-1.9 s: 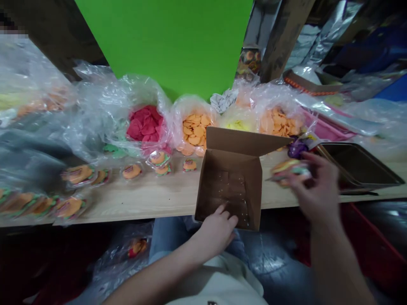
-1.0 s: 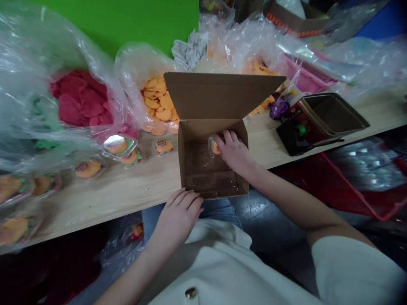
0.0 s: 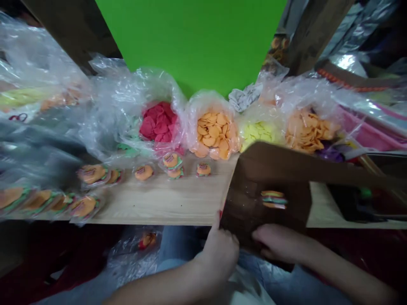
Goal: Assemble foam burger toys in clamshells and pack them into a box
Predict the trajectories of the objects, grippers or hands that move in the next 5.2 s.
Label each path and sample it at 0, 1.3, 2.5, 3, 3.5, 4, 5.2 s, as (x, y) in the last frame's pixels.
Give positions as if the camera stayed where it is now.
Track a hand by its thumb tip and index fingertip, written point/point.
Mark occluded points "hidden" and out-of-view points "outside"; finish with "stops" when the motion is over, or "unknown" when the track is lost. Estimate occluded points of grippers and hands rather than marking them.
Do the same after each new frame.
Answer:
brown cardboard box: (270, 202) (266, 192) (259, 185) stops
burger toy in clamshell: (172, 160) (172, 160) (247, 171) (241, 172) stops
burger toy in clamshell: (175, 172) (175, 172) (249, 190) (239, 186) (237, 189) stops
burger toy in clamshell: (144, 172) (144, 172) (144, 172) (144, 172) (147, 173) (154, 181) (265, 197)
burger toy in clamshell: (203, 170) (203, 170) (203, 170) (203, 170) (203, 170) (203, 170) (188, 178)
left hand: (234, 248)/(234, 246) (238, 238)/(240, 231) (259, 197)/(245, 169) (222, 208)/(220, 187) (151, 180)/(143, 165) (156, 190)/(153, 169) (181, 183)/(182, 173)

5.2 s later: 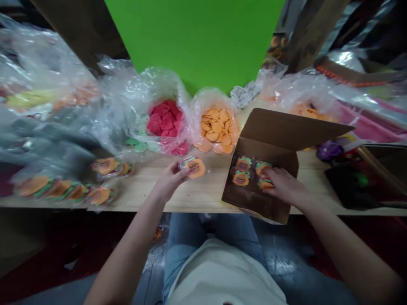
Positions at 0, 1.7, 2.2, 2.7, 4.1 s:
burger toy in clamshell: (266, 184) hidden hidden (259, 179) (259, 179)
burger toy in clamshell: (194, 168) hidden (234, 190) stops
burger toy in clamshell: (106, 166) (122, 172) (189, 182) (260, 191) (267, 198)
burger toy in clamshell: (124, 169) (124, 169) (124, 169) (129, 168) (284, 150)
left hand: (189, 168)/(189, 162) (134, 176)/(111, 155) (146, 175)/(131, 161) (144, 169)/(133, 164) (265, 198)/(268, 183)
right hand: (266, 185)/(264, 173) (166, 185)/(162, 171) unknown

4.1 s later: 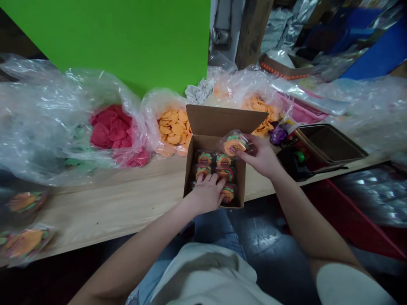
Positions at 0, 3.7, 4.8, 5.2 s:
clear plastic divider tray: hidden (399, 187) (225, 132) (214, 165)
burger toy in clamshell: (235, 145) hidden (136, 197) (136, 197)
left hand: (224, 194)/(226, 179) (285, 188)/(268, 153) (187, 179)/(183, 162) (187, 161)/(191, 148)
right hand: (236, 151)/(239, 136) outside (276, 132)/(279, 127) (255, 167)/(276, 140)

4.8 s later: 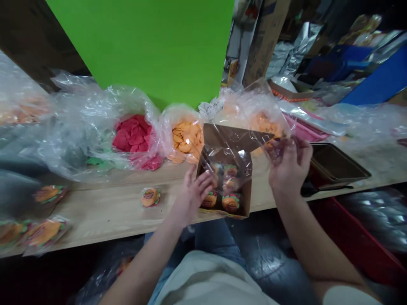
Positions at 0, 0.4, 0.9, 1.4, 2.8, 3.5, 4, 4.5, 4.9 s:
clear plastic divider tray: (238, 144) (226, 172) (224, 178) (224, 180) (220, 177) (235, 154) (229, 159) (220, 177) (221, 181)
left hand: (204, 180)/(199, 167) (205, 166)/(207, 155) (204, 188)/(204, 171) (204, 199)/(206, 178) (212, 196)/(206, 176) (217, 184)/(212, 171) (216, 150)/(218, 127) (197, 194)/(203, 175) (213, 196)/(204, 182)
right hand: (282, 147)/(285, 143) (263, 176)/(283, 154) (248, 167)/(256, 154) (247, 177)/(257, 160) (233, 208)/(230, 185) (232, 221)/(226, 201) (254, 147)/(260, 138) (238, 163)/(239, 149) (219, 162)/(222, 154)

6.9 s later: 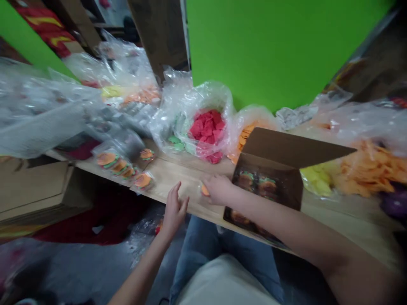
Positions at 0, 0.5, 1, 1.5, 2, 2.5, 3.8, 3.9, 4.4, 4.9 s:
burger toy in clamshell: (206, 188) (254, 178) (279, 175) (280, 179) (280, 179) (280, 179) (273, 172) (276, 170) (279, 173) (279, 173)
burger toy in clamshell: (148, 155) (173, 159) (207, 165) (255, 172) (256, 166) (251, 170) (254, 166) stops
right hand: (214, 199)/(207, 180) (255, 191)/(258, 160) (280, 181)/(277, 163) (273, 218)/(271, 192) (264, 238)/(256, 221) (266, 237)/(256, 223) (272, 175)/(276, 164) (277, 176)/(278, 162) (270, 215)/(273, 196) (276, 224)/(273, 204)

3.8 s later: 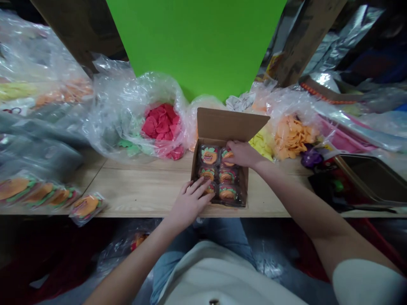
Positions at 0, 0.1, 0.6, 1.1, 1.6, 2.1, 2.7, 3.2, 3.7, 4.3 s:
burger toy in clamshell: (86, 207) (86, 207) (86, 207) (86, 207) (86, 207) (87, 209) (136, 187) stops
burger toy in clamshell: (13, 188) (13, 188) (13, 188) (13, 188) (13, 188) (13, 188) (14, 192) outside (4, 258) (166, 168)
burger toy in clamshell: (40, 193) (40, 193) (40, 193) (40, 193) (40, 193) (40, 193) (34, 196) (29, 198) (29, 182) (239, 167)
left hand: (207, 201)/(214, 194) (207, 197)/(215, 190) (203, 201)/(210, 183) (194, 198)/(201, 191) (195, 211)/(195, 192) (87, 212)/(84, 211) (33, 194)/(6, 178) outside outside/(17, 242) (165, 181)/(164, 157)
right hand: (225, 158)/(228, 148) (228, 158)/(227, 146) (228, 193)/(228, 176) (234, 200)/(229, 184) (231, 195)/(227, 176) (76, 206)/(85, 190) (77, 197)/(74, 178) (43, 212)/(21, 198) (26, 194)/(35, 174) (230, 175)/(239, 150)

